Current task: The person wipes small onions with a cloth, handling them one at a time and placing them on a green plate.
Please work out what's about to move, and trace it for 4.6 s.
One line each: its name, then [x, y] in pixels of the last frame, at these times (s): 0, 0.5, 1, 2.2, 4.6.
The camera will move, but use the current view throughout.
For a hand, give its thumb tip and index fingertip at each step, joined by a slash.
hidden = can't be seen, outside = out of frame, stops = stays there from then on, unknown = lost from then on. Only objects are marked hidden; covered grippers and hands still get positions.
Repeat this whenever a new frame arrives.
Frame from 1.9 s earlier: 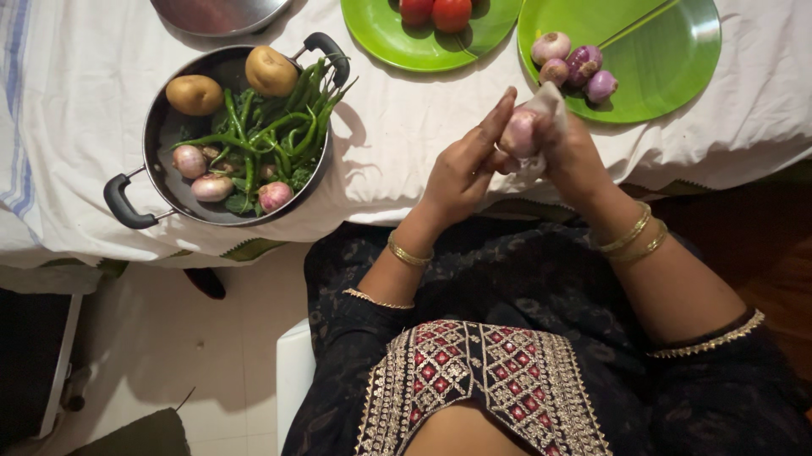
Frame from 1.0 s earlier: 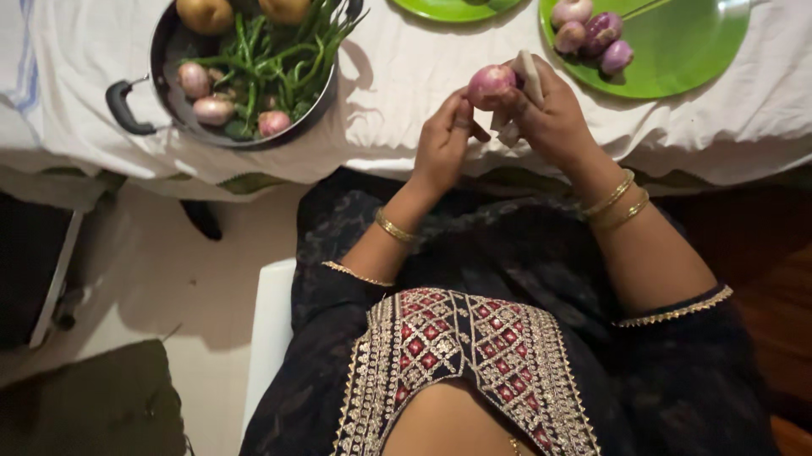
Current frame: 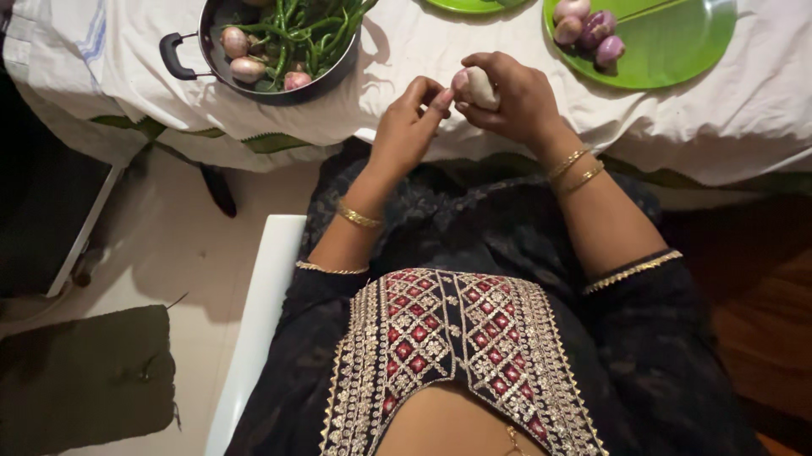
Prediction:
small white cloth: [481, 87] [546, 30] [517, 56] hidden hidden
left hand: [449, 90]/[442, 100] [451, 137]/[446, 124] [312, 210]/[330, 186] [82, 129]/[105, 136] outside
right hand: [457, 107]/[467, 62] [526, 47]/[555, 9] [502, 74]/[521, 55] [519, 78]/[520, 49] [554, 22]/[565, 5]

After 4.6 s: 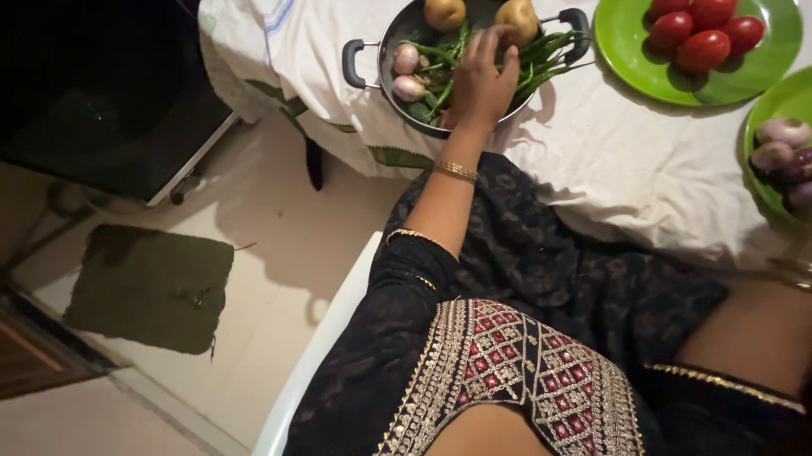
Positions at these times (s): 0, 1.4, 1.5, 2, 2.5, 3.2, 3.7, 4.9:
small white cloth: hidden [643, 142] [645, 145] [662, 167] [730, 145] [728, 149] [698, 163] [699, 176]
pale pink small onion: [405, 58] [433, 42] [452, 26] [663, 147] [710, 155] [703, 158] [705, 151] hidden
left hand: [507, 48]/[503, 30] [450, 52]/[426, 29] [471, 35]/[444, 10] [652, 140]/[645, 123] [692, 163]/[704, 133] [697, 161]/[702, 158] [681, 149]/[694, 146] [690, 161]/[691, 147]
right hand: [758, 153]/[782, 140] [629, 149]/[650, 142] [629, 151]/[650, 145] [704, 138]/[676, 121] [739, 136]/[713, 144] [728, 138]/[705, 148] [750, 135]/[709, 141] outside/[763, 236]

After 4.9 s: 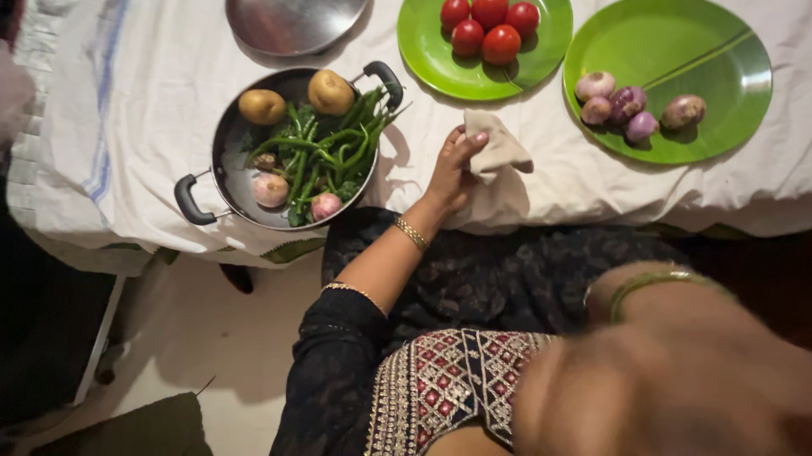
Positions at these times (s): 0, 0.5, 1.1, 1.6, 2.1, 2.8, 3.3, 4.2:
small white cloth: [496, 143] [504, 149] [502, 151] [484, 147] [462, 136] [452, 133] [495, 127] [481, 144]
left hand: [480, 136]/[479, 121] [491, 141]/[489, 125] [486, 143]/[488, 130] [469, 141]/[473, 128] [453, 135]/[458, 120] [422, 127]/[456, 125] [465, 152]/[467, 120] [469, 146]/[467, 114]
right hand: [551, 292]/[479, 228] [590, 343]/[501, 263] [571, 368]/[483, 298] [520, 369]/[448, 312] [471, 154]/[479, 119] [439, 153]/[457, 117] [486, 120]/[477, 119] [485, 145]/[483, 120]

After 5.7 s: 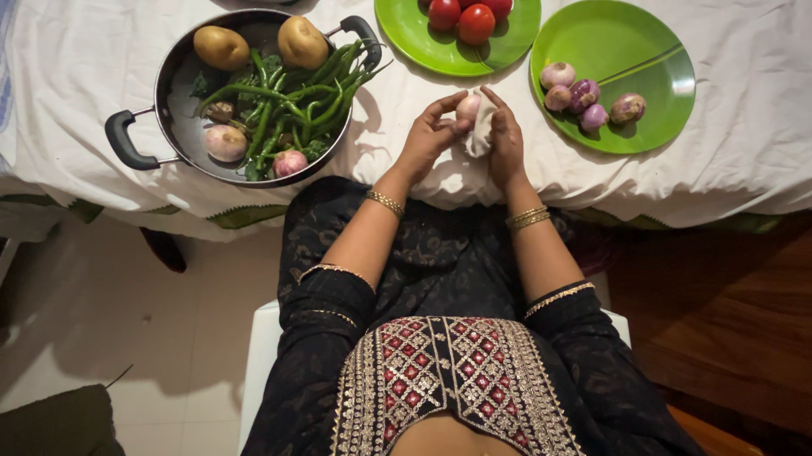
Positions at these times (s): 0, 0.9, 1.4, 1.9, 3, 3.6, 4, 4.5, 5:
pale pink small onion: [467, 110] [473, 115] [476, 111] [474, 120] [471, 116] [470, 118] [480, 122] stops
left hand: [464, 124]/[465, 95] [466, 129]/[471, 100] [464, 123]/[471, 101] [466, 126]/[470, 103] [457, 115]/[469, 108] [469, 130]/[472, 101] [469, 124]/[475, 117] [469, 127]/[475, 104] [471, 129]/[476, 106]
right hand: [496, 113]/[482, 92] [486, 118]/[480, 105] [494, 116]/[482, 105] [500, 110]/[484, 111] [483, 121]/[480, 105] [487, 117]/[477, 111] [507, 110]/[484, 118] [492, 115]/[480, 109] [502, 109]/[487, 111]

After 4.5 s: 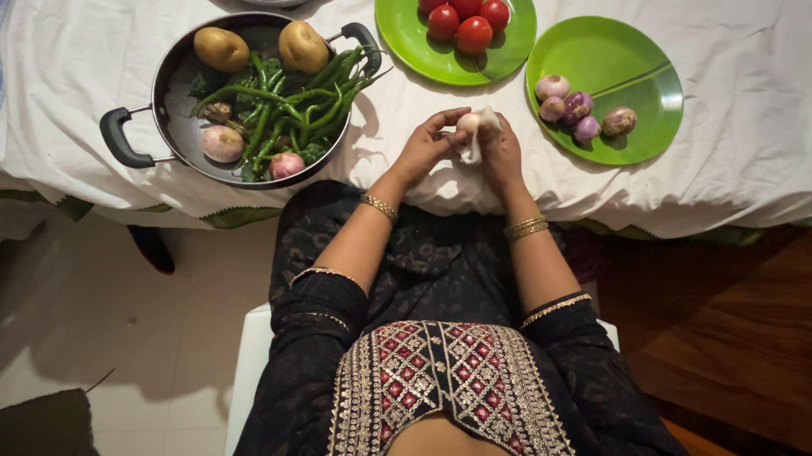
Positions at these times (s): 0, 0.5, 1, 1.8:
right hand: [485, 124]/[474, 118] [495, 118]/[481, 119] stops

